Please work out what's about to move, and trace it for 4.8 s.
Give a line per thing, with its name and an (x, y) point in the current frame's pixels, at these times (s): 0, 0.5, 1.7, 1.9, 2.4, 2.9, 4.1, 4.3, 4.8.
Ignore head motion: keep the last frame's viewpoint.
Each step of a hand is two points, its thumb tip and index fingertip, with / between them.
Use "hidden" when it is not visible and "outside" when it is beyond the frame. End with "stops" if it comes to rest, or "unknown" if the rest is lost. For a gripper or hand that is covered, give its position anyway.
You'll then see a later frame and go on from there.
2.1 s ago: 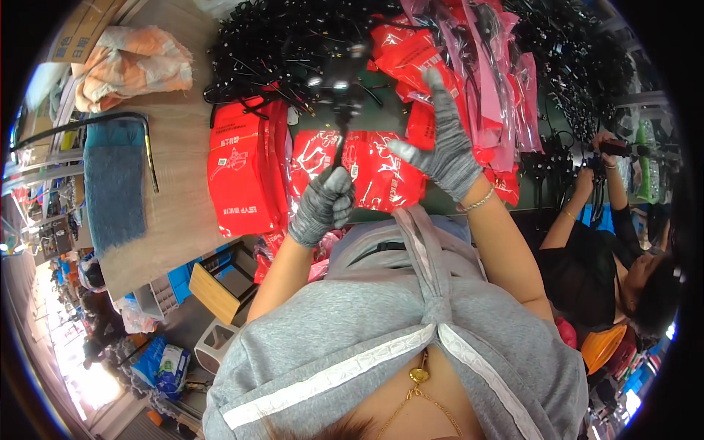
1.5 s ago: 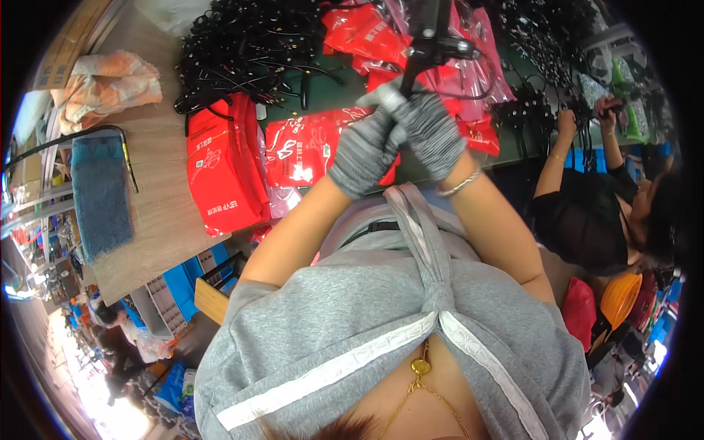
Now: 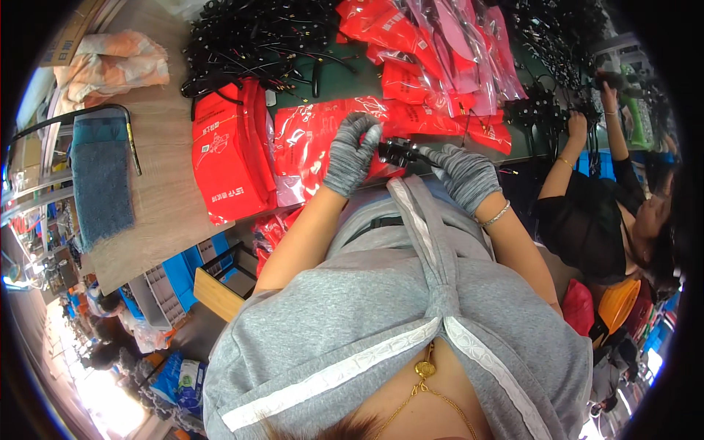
black lever tool with cable: hidden hidden hidden hidden (299, 45) (275, 65) (449, 111) (455, 139) (428, 154)
red printed plastic bag: (324, 137) (330, 131) (367, 86) (400, 13) (421, 4) (387, 19) stops
red printed plastic bag: hidden hidden (298, 106) (298, 106) (298, 106) (298, 106) (333, 135) stops
left hand: (380, 131)/(380, 127) (399, 128)/(403, 121) (427, 83)/(428, 74) (387, 65)/(382, 53) (323, 55)/(282, 49) (291, 88)/(268, 62) (391, 146)/(381, 131) (399, 150)/(383, 132) (388, 146)/(383, 141)
right hand: (439, 170)/(428, 153) (425, 146)/(417, 136) (421, 72)/(391, 79) (422, 21)/outside (421, 40)/(415, 21) (392, 71)/(384, 31) (490, 146)/(493, 133) (501, 175)/(503, 161) (473, 178)/(477, 162)

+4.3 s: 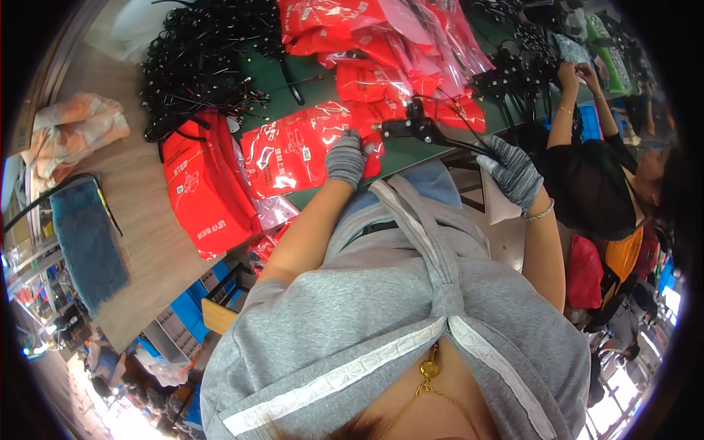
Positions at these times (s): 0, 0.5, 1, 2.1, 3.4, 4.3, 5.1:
black lever tool with cable: (427, 130) (401, 150) (381, 159) (359, 142) hidden hidden hidden
black lever tool with cable: (284, 68) (284, 68) (284, 68) (284, 68) hidden (252, 79) (301, 82)
red printed plastic bag: (306, 148) (302, 147) (292, 150) (288, 150) outside (329, 29) (329, 29)
left hand: (373, 148)/(354, 133) (359, 149)/(354, 145) (343, 141)/(343, 133) (335, 142)/(341, 136) (285, 39)/(280, 24) (272, 125)/(272, 112) (370, 111)/(366, 92)
right hand: (480, 159)/(481, 142) (452, 166)/(454, 149) (440, 168)/(435, 148) (394, 155)/(393, 135) (379, 14)/(367, 6) (336, 58)/(328, 12) (369, 130)/(360, 110)

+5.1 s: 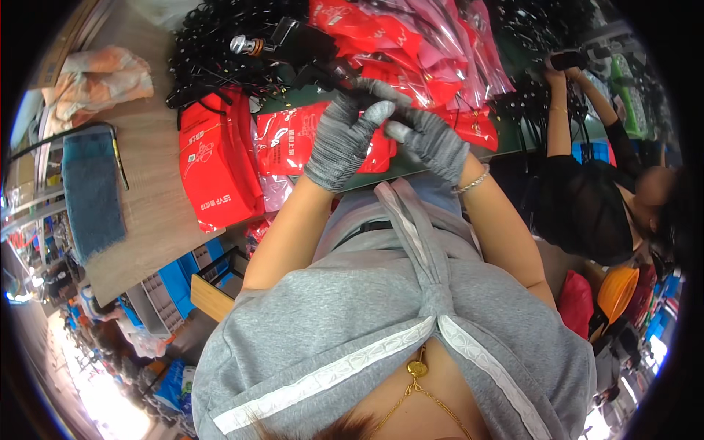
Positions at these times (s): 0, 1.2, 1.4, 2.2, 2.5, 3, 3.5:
black lever tool with cable: (328, 70) (407, 145) (406, 144) (394, 154) (379, 149) (372, 132) hidden
red printed plastic bag: (306, 141) (312, 135) (309, 139) (339, 135) (341, 131) (345, 147) (326, 75)
left hand: (389, 108)/(388, 90) (348, 140)/(344, 135) (357, 137)/(353, 128) (362, 112)/(370, 103) (347, 95)/(358, 90) (349, 128)/(355, 113) (321, 61)/(330, 45)
right hand: (385, 127)/(379, 108) (459, 177)/(467, 169) (461, 168)/(470, 160) (445, 170)/(437, 148) (446, 162)/(429, 139) (377, 146)/(365, 120) (393, 60)/(349, 84)

